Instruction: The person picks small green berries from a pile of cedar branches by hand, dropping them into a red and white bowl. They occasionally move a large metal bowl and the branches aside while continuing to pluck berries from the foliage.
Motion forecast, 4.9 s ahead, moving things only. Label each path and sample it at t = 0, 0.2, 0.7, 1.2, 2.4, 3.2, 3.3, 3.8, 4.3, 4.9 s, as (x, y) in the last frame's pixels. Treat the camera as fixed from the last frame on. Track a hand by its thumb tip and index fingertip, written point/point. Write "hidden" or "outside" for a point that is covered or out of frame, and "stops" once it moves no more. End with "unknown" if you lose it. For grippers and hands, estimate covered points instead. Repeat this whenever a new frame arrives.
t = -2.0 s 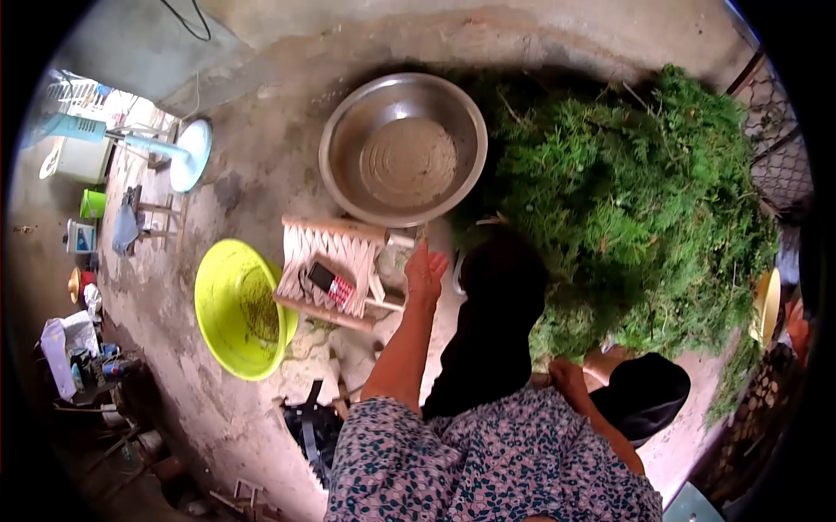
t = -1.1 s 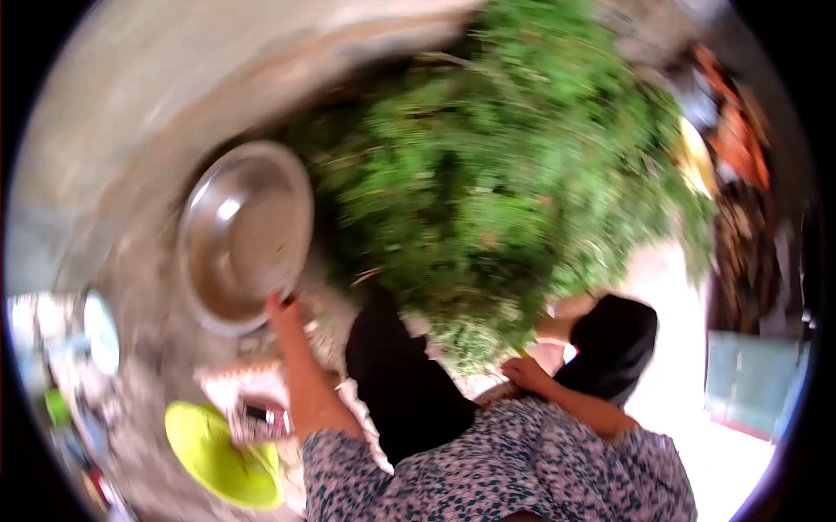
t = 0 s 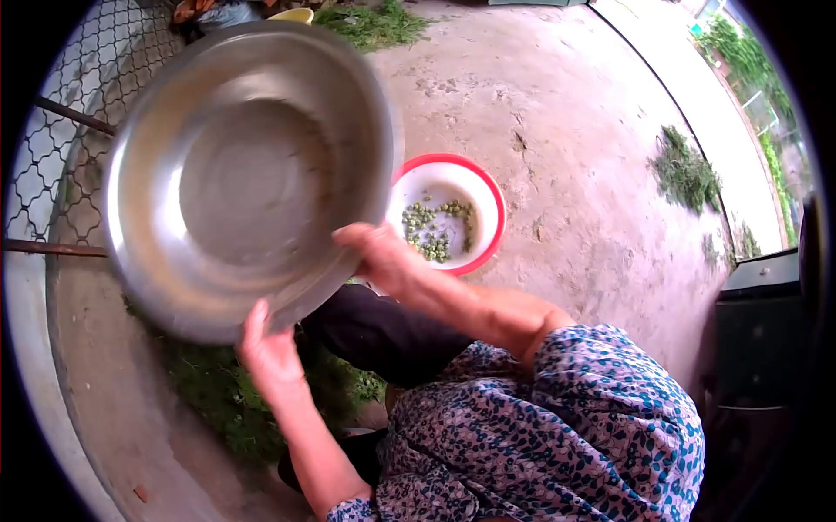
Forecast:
large metal bowl: (252, 180) (357, 128) (411, 95) (385, 104) (345, 145) stops
left hand: (255, 302)/(253, 291) (344, 289)/(310, 266) (358, 292)/(342, 279) (348, 287)/(335, 274) (244, 436)/(231, 424) outside/(426, 511) outside outside outside outside
right hand: (338, 228)/(333, 233) (425, 182)/(417, 184) (429, 144)/(434, 141) (415, 140)/(408, 141) (243, 323)/(238, 314) (264, 315)/(260, 302) (264, 316)/(260, 303) (262, 315)/(262, 308) (271, 303)/(269, 295) (277, 316)/(274, 306)

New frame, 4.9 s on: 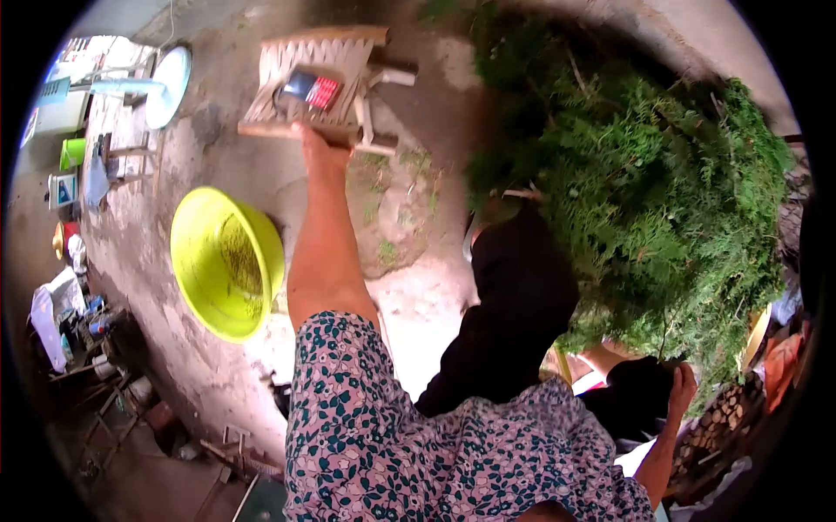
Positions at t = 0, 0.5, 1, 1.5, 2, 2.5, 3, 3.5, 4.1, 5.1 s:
wooden folding stool with pale woven seat: (320, 91) (320, 134) stops
red and black mobile phone: (311, 89) (313, 110) (317, 140) stops
wooden folding stool with black strap seat: (313, 425) (313, 425) (313, 425) (313, 425) (327, 409) (318, 403) (301, 379) (295, 372) (316, 414) hidden
round brown stool with yellow legs: (556, 371) hidden hidden hidden hidden hidden hidden hidden (538, 369) (465, 369)
left hand: (291, 123)/(321, 123) (247, 322)/(250, 313) (356, 377)/(347, 362) (330, 370)/(324, 360) (274, 368)/(275, 369) (266, 361)/(268, 363) (249, 336)/(246, 337) (240, 329)/(234, 329) (546, 388)/(543, 363) (473, 391)/(458, 373)
right hand: (678, 370)/(682, 364) (679, 366)/(682, 358) (678, 382)/(681, 373) (671, 385)/(675, 376) (673, 378)/(678, 369) (677, 373)/(681, 364) (663, 367)/(668, 356) (558, 378)/(565, 365) (553, 356)/(550, 359) (485, 380)/(488, 373)

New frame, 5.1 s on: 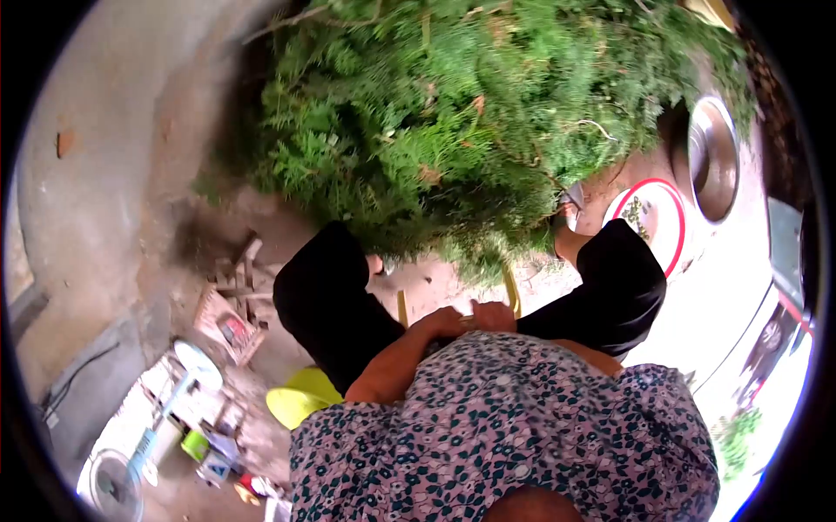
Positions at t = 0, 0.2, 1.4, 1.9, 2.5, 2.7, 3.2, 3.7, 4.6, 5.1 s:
round brown stool with yellow legs: (464, 317) (465, 287) (461, 291) (466, 295) (466, 309) (464, 300) (471, 290) (449, 290) (443, 293) (443, 293)
left hand: (475, 328)/(461, 325) (464, 302)/(454, 292) (464, 302)/(454, 303) (461, 285)/(442, 264) (470, 324)/(448, 312) (460, 315)/(443, 302) (465, 293)/(452, 269) (443, 296)/(431, 281) (418, 209)/(415, 203) (423, 256)/(419, 256)
right hand: (477, 312)/(477, 305) (465, 268)/(476, 277) (451, 273)/(458, 276) (481, 260)/(505, 253) (494, 299)/(505, 287) (490, 287)/(494, 280) (486, 262)/(487, 265) (445, 282)/(450, 275) (469, 239)/(470, 239) (459, 229)/(455, 233)

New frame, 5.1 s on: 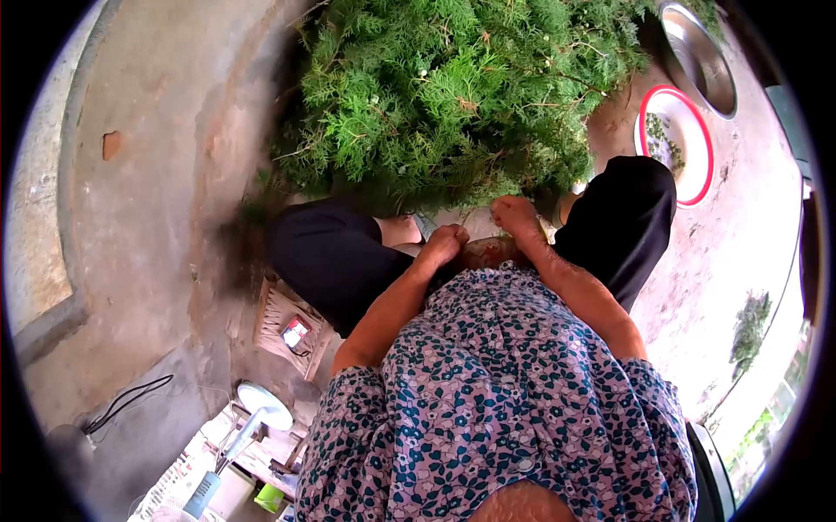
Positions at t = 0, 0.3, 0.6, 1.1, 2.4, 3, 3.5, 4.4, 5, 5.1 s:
cedar branch with thick stem: hidden hidden hidden hidden hidden (188, 89) outside outside outside outside
left hand: (466, 238)/(463, 239) (460, 237)/(458, 239) (468, 237)/(466, 234) (477, 234)/(474, 223) (342, 177)/(342, 177) (248, 102)/(242, 99) outside (384, 74)/(381, 65) (403, 105)/(400, 80) (405, 109)/(401, 83)
right hand: (495, 205)/(493, 210) (493, 193)/(490, 200) (491, 188)/(491, 196) (496, 195)/(496, 206) (515, 231)/(515, 240) (502, 219)/(500, 225) (498, 206)/(493, 209) (506, 152)/(503, 166) outside outside

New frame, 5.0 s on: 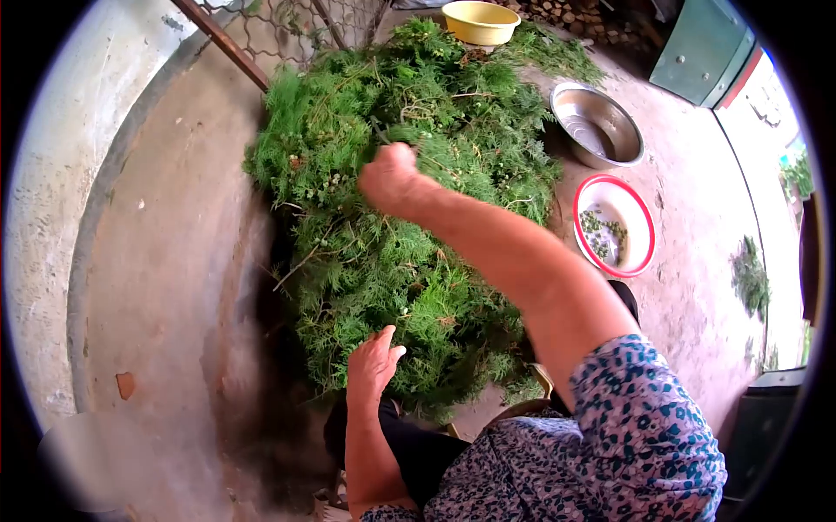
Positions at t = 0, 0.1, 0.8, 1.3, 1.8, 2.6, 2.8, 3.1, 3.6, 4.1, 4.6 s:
cedar branch with thick stem: (411, 176) (398, 199) (458, 210) (429, 258) (329, 13) hidden hidden hidden hidden hidden hidden
thin cedar sprig with berries: hidden hidden hidden hidden hidden (469, 277) (469, 277) (468, 294) (529, 242) (466, 302) (407, 330)
left hand: (402, 349)/(390, 328) (404, 351)/(391, 330) (424, 341)/(409, 318) (428, 368)/(420, 363) (416, 368)/(404, 361) (400, 382)/(389, 363) (396, 374)/(386, 358) (401, 373)/(391, 357) (441, 358)/(438, 344) (479, 337)/(474, 323) (453, 370)/(438, 358)
right hand: (394, 194)/(394, 188) (443, 188)/(448, 188) (540, 296)/(530, 306) (519, 359)/(524, 357) (416, 78)/(426, 62) (526, 280)/(526, 275) (522, 266)/(526, 243) (515, 289)/(520, 286) (567, 302)/(560, 296) (566, 392)/(564, 362) (625, 321)/(622, 322)

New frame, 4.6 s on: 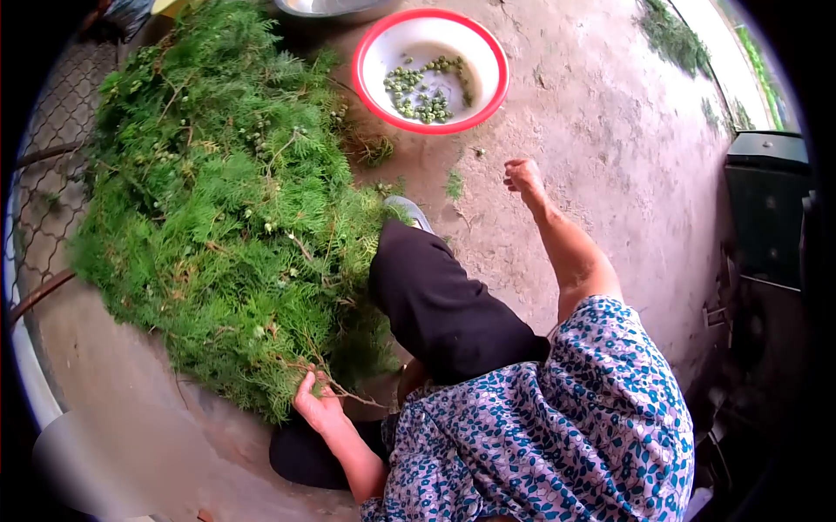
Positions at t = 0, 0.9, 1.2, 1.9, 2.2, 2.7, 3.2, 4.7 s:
thin cedar sprig with berries: (272, 350) (281, 343) (277, 345) (275, 343) (268, 349) (267, 370) (269, 393) (307, 376)
red and white bowl: (430, 70) (430, 70) (430, 79) (470, 168) (470, 179) (467, 157) stops
left hand: (310, 376)/(299, 368) (314, 347)/(311, 345) (315, 346)/(315, 344) (303, 350)/(307, 352) (292, 378)/(297, 359) (291, 413)/(284, 391) (297, 420)/(288, 402) (314, 402)/(319, 381)
right hand: (505, 165)/(503, 166) (422, 158)/(420, 155) (440, 102)/(445, 93) (466, 246)/(463, 238) (470, 233)/(467, 223) (493, 261)/(492, 263) (491, 249)/(479, 238) (350, 404)/(320, 356)

